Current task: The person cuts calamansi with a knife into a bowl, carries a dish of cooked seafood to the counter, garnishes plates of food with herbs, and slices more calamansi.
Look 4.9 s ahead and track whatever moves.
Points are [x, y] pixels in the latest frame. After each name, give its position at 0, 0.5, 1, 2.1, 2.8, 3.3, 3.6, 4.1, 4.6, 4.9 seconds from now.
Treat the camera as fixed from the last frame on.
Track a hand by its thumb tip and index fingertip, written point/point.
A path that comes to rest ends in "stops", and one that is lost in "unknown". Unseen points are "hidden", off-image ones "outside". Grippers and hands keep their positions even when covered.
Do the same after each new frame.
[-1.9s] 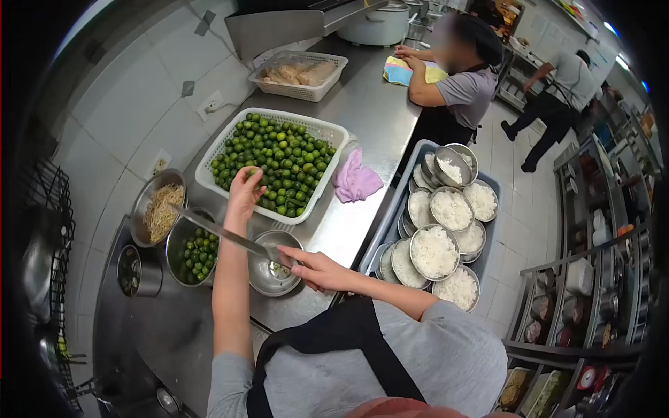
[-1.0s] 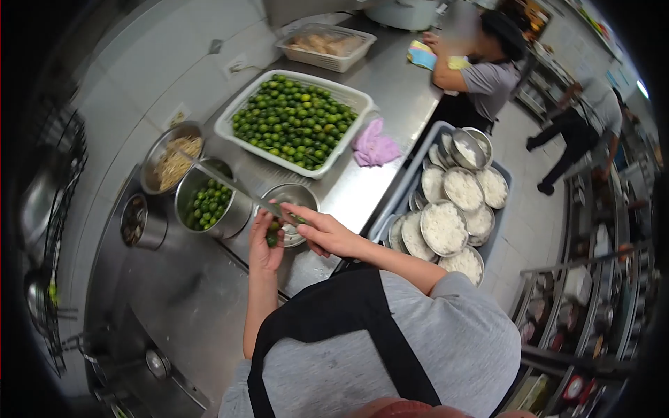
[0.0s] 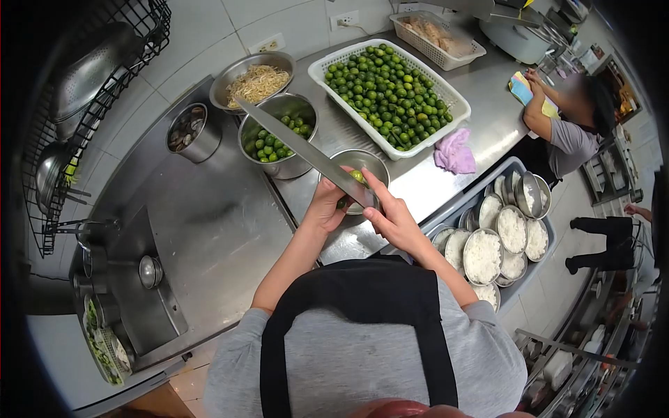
large kitchen knife: [322, 163] [340, 177] [328, 154] [307, 153] [346, 153] [324, 152] [316, 155] [304, 169] [353, 161] [370, 158]
green calamansi: [355, 177] [326, 163] [300, 159] hidden hidden hidden hidden hidden hidden hidden
yellow-green calamansi: hidden hidden hidden [347, 177] [352, 173] [357, 178] [353, 175] [345, 170] [266, 133] [249, 135]
green calamansi: [341, 203] [316, 192] hidden [332, 204] [329, 199] [334, 201] hidden hidden hidden [256, 163]
left hand: [350, 182]/[349, 171] [321, 166]/[321, 161] [320, 155]/[311, 145] [344, 185]/[342, 171] [334, 175]/[334, 164] [339, 178]/[337, 169] [337, 177]/[333, 168] [336, 175]/[338, 165] [266, 134]/[265, 129] [248, 138]/[248, 131]
right hand: [361, 211]/[368, 171] [377, 216]/[381, 184] [355, 185]/[354, 163] [358, 202]/[353, 169] [371, 182]/[363, 169] [364, 194]/[357, 167] [363, 202]/[359, 169] [357, 209]/[361, 163] [382, 204]/[379, 174] [393, 192]/[391, 169]

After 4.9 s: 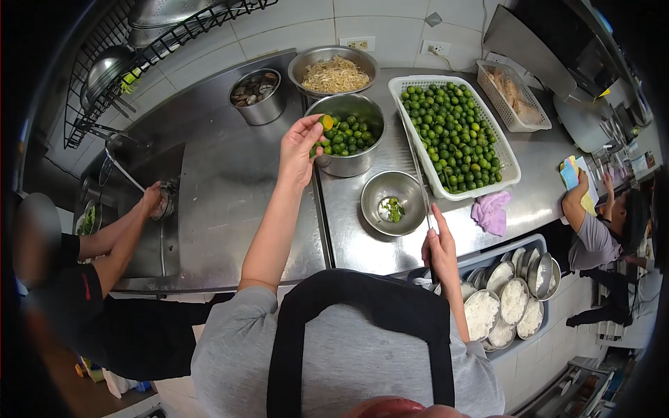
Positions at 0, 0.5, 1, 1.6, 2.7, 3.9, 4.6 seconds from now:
large kitchen knife: [421, 188] [411, 177] [359, 170] [376, 178] [416, 171] [365, 178] [395, 180]
yellow-green calamansi: [326, 122] hidden hidden [375, 133] stops
green calamansi: [318, 150] [358, 156] [390, 199] [391, 187] hidden hidden hidden
left hand: [321, 125]/[321, 117] [354, 157]/[362, 143] [387, 200]/[386, 193] [385, 194]/[385, 180] [446, 159]/[451, 149] [389, 211]/[390, 199] [388, 198]/[388, 194]
right hand: [430, 227]/[435, 206] [421, 225]/[425, 201] [392, 228]/[401, 195] [403, 231]/[415, 203] [433, 224]/[435, 201] [392, 234]/[406, 202] [408, 213]/[400, 195]

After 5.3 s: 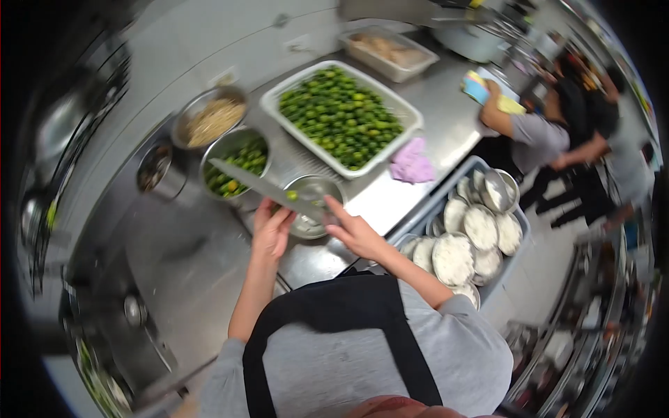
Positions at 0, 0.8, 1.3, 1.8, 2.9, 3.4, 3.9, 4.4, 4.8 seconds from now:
large kitchen knife: [277, 194] [355, 127] [336, 121] [343, 124] [343, 124] hidden hidden hidden hidden
left hand: [287, 204]/[282, 191] [293, 212]/[287, 199] [309, 219]/[311, 207] [342, 242]/[344, 224] [527, 327]/[529, 319] [555, 292]/[553, 292] [594, 218]/[590, 214] [582, 194]/[579, 190] [576, 171]/[572, 168]
right hand: [329, 229]/[331, 195] [372, 178]/[385, 144] [353, 129]/[369, 103] [406, 178]/[412, 172] [487, 364]/[487, 363] [566, 306]/[561, 318] [536, 304]/[535, 305] [568, 221]/[567, 225] [569, 180]/[568, 181]

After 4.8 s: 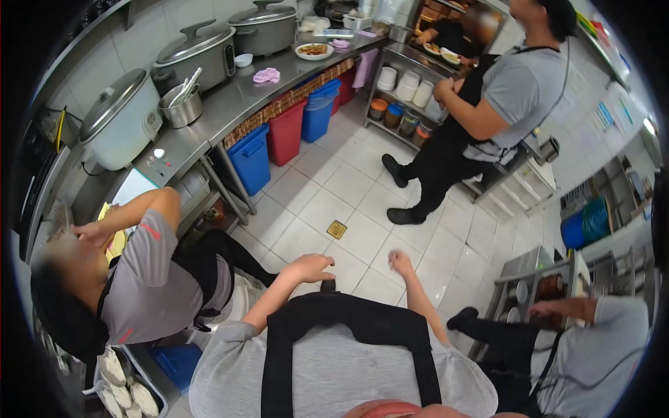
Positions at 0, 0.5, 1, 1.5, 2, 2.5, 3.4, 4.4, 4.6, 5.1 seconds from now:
lilac cloth: [267, 75] [267, 75] [267, 75] [263, 71] [329, 69] [316, 70] [342, 43] hidden hidden hidden
white dish of cooked clams: [314, 50] [314, 50] [314, 50] [314, 50] [314, 50] [305, 50] [405, 102] [486, 101] stops
left hand: [332, 278]/[331, 265] [332, 190]/[328, 183] [338, 125]/[334, 120] [275, 63]/[273, 61] [299, 55]/[294, 58] [297, 59]/[294, 60] [382, 104]/[380, 104] [478, 102]/[474, 101] [480, 103]/[474, 102] [484, 102]/[472, 102]
right hand: [388, 255]/[388, 257] [403, 260]/[408, 266] [353, 132]/[352, 133] [266, 73]/[263, 66] [331, 63]/[332, 61] [322, 65]/[322, 66] [434, 105]/[425, 110] [525, 120]/[522, 121] [515, 100]/[514, 99] [494, 93]/[492, 90]

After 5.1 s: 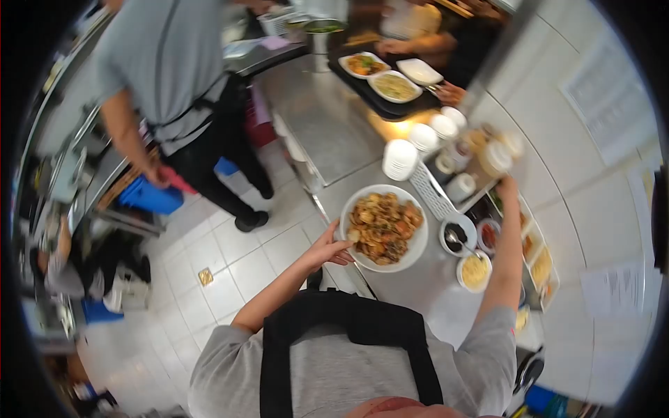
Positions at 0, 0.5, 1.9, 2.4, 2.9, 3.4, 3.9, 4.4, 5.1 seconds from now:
white dish of cooked clams: [384, 228] [382, 227] [380, 226] [377, 226] [356, 206] [353, 202] [346, 187] [355, 196] [382, 229]
small translucent squeeze bottle: [461, 187] [461, 187] [461, 187] [466, 187] [402, 206] [386, 197] [393, 198] [470, 185] [457, 189]
left hand: [351, 243]/[340, 222] [312, 221]/[312, 207] [349, 236]/[347, 219] [344, 238]/[344, 217] [328, 229]/[326, 209] [330, 225]/[327, 207] [321, 209]/[318, 195] [325, 217]/[325, 201] [349, 246]/[351, 229]
right hand: [495, 183]/[495, 175] [502, 185]/[502, 180] [394, 235]/[393, 224] [458, 184]/[494, 181] [394, 218]/[405, 193] [368, 207]/[366, 187] [370, 206]/[377, 191] [463, 181]/[491, 177] [505, 234]/[501, 234]

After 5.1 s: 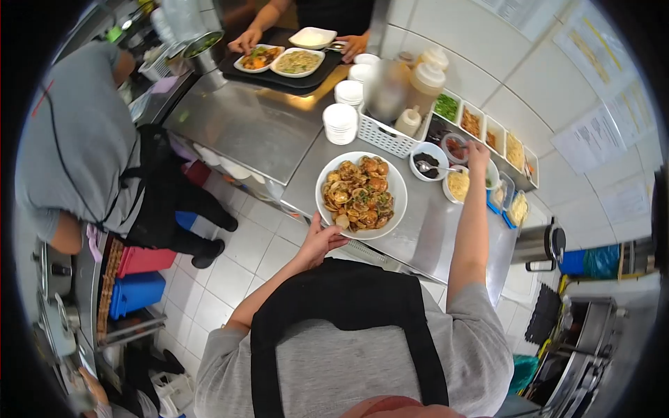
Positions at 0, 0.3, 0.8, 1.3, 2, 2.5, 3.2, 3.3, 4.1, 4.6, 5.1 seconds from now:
white dish of cooked clams: [361, 194] [366, 194] [358, 196] [355, 195] [320, 179] [250, 136] [229, 104] [228, 105] [249, 24] stops
small metal spoon: [462, 147] [471, 153] [468, 157] [398, 173] [457, 156] hidden hidden hidden hidden hidden hidden
green herb sprig: hidden hidden hidden hidden [300, 124] [300, 124] [300, 124] [300, 124] [293, 122] [279, 99] [300, 95]
left hand: [340, 227]/[331, 211] [340, 227]/[331, 210] [339, 227]/[328, 210] [334, 225]/[326, 206] [304, 218]/[296, 201] [239, 192]/[236, 183] [228, 139]/[225, 138] [227, 138]/[224, 139] [236, 149]/[233, 148] [241, 144]/[242, 135] [260, 133]/[265, 123]
right hand: [469, 140]/[465, 143] [489, 154]/[484, 154] [497, 163]/[490, 160] [423, 172]/[415, 172] [483, 164]/[469, 155] [502, 169]/[497, 161] [457, 127]/[463, 129] [326, 118]/[330, 109] [293, 113]/[297, 113] [275, 97]/[277, 94] [298, 93]/[304, 93]

